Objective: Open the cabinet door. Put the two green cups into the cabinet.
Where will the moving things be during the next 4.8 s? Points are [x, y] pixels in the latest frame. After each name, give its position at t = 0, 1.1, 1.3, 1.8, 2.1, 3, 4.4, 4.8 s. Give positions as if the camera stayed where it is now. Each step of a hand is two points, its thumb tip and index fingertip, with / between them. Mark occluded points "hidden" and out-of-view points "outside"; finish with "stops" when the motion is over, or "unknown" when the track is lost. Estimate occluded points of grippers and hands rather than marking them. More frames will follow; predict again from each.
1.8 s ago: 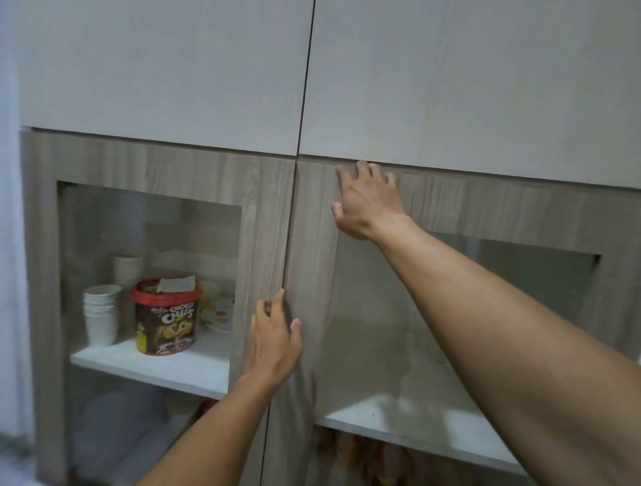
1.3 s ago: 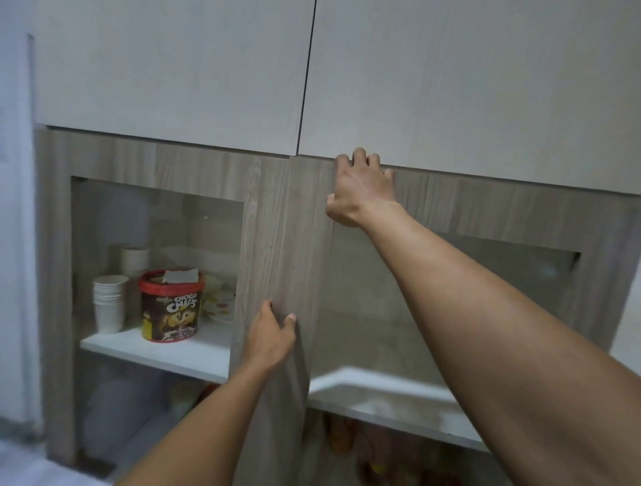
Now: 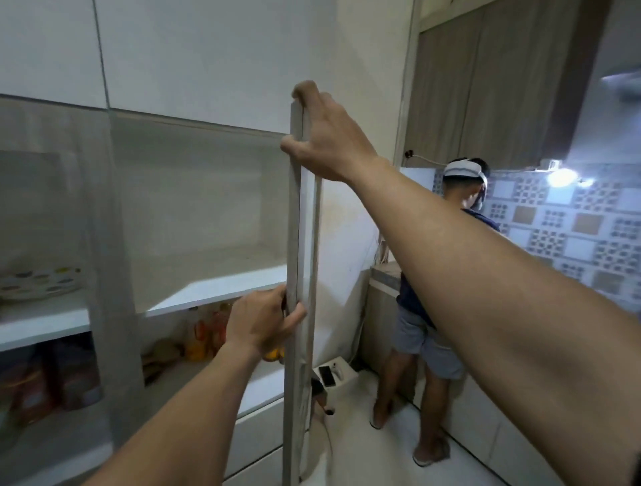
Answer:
wood-framed glass cabinet door: [303, 301] [408, 276] [414, 269] [429, 264] [360, 252] stops
left hand: [304, 300]/[292, 306] [507, 278]/[468, 233] [515, 276]/[478, 233] [508, 255]/[484, 227] [450, 231]/[437, 206] [158, 249]/[129, 215] outside outside
right hand: [286, 139]/[297, 107] [519, 172]/[515, 140] [525, 180]/[524, 146] [525, 177]/[523, 148] [470, 184]/[466, 159] [192, 227]/[189, 193] outside outside

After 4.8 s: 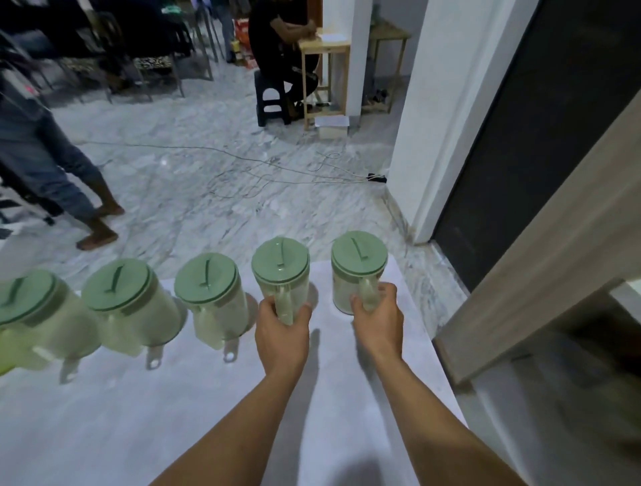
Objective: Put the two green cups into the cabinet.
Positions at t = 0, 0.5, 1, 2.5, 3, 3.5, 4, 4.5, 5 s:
green lidded cup: [358, 272] [361, 276] [394, 257] hidden hidden hidden hidden hidden hidden
green lidded cup: [281, 277] [290, 271] [289, 218] hidden hidden hidden hidden hidden hidden
left hand: [306, 303]/[287, 301] [304, 285]/[305, 292] [290, 249]/[291, 262] unknown
right hand: [355, 295]/[372, 288] [359, 288]/[359, 292] [387, 277]/[387, 289] unknown

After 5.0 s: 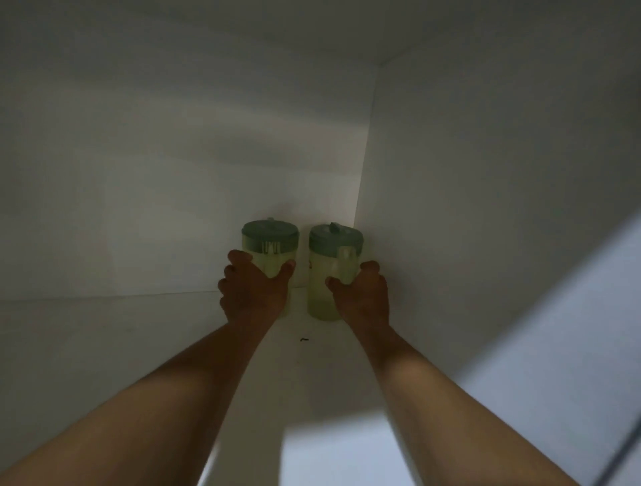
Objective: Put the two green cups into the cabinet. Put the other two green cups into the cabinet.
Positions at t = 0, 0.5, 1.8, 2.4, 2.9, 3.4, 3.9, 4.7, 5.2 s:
left hand: [293, 260]/[251, 259] [252, 286]/[194, 197] unknown
right hand: [328, 278]/[357, 270] [350, 329]/[376, 270] unknown

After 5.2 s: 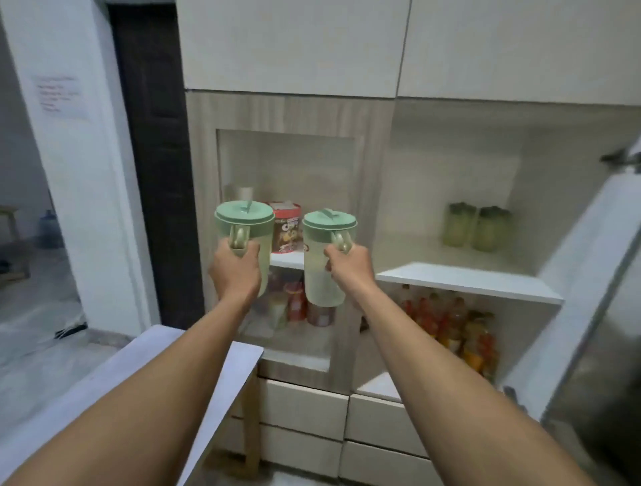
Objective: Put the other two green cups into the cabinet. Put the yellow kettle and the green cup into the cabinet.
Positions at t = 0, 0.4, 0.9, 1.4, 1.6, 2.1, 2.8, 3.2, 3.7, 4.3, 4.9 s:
green lidded cup: [327, 257] [473, 251] [523, 253] [500, 228] [489, 227] [461, 231] [439, 224] [435, 223] stops
green lidded cup: [245, 246] [387, 232] [445, 227] [439, 211] [436, 211] [423, 214] [405, 220] stops
left hand: [249, 241]/[248, 247] [398, 221]/[396, 231] [464, 212]/[462, 218] [452, 197]/[450, 203] [449, 197]/[445, 204] [436, 205]/[429, 209] [420, 211]/[415, 214] [419, 208]/[410, 213] [427, 208]/[409, 206] [450, 197]/[438, 182] [344, 199]/[327, 182]
right hand: [325, 249]/[324, 254] [478, 241]/[474, 246] [531, 239]/[528, 248] [502, 216]/[499, 222] [492, 216]/[490, 220] [463, 221]/[463, 225] [439, 217]/[443, 220] [435, 215]/[436, 219] [439, 222]/[452, 222] [457, 203]/[469, 199] [369, 193]/[378, 174]

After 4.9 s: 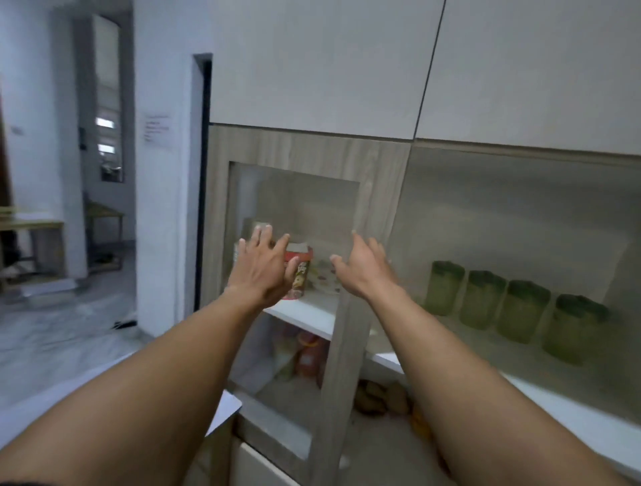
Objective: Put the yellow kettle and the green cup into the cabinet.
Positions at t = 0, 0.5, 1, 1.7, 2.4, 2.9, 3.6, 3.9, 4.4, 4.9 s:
green lidded cup: hidden outside outside outside outside outside [7, 350] [159, 351] [390, 357] [491, 371]
yellow plastic kettle: hidden outside outside outside outside outside outside [51, 326] [286, 316] [398, 325]
left hand: [299, 256]/[288, 231] [10, 325]/outside outside outside outside outside outside outside [267, 281]/[262, 312] [398, 292]/[391, 318]
right hand: [336, 253]/[359, 231] [77, 306]/[120, 263] outside outside outside outside outside [133, 340]/[128, 352] [396, 346]/[391, 355] [497, 356]/[493, 364]

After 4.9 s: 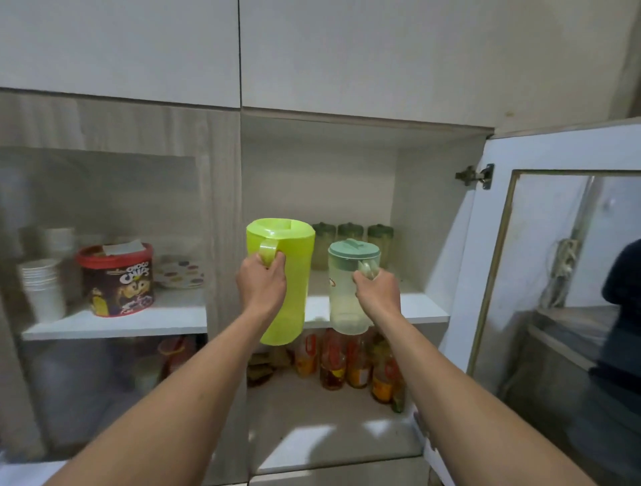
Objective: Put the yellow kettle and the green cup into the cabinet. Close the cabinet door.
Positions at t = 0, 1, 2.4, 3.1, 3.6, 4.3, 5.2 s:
wood-framed glass cabinet door: [556, 321] [556, 321] [556, 321] [556, 321] [556, 321] outside outside
green lidded cup: [354, 287] [329, 257] [312, 253] [312, 253] [312, 253] hidden hidden
yellow plastic kettle: [280, 281] [277, 252] [269, 252] [269, 252] hidden hidden hidden
left hand: [277, 250]/[276, 273] [287, 229]/[285, 241] [296, 229]/[278, 224] [368, 226]/[360, 216] [558, 204]/[547, 184] outside outside
right hand: [356, 273]/[354, 280] [330, 247]/[331, 252] [319, 241]/[336, 233] [398, 241]/[414, 226] outside outside outside

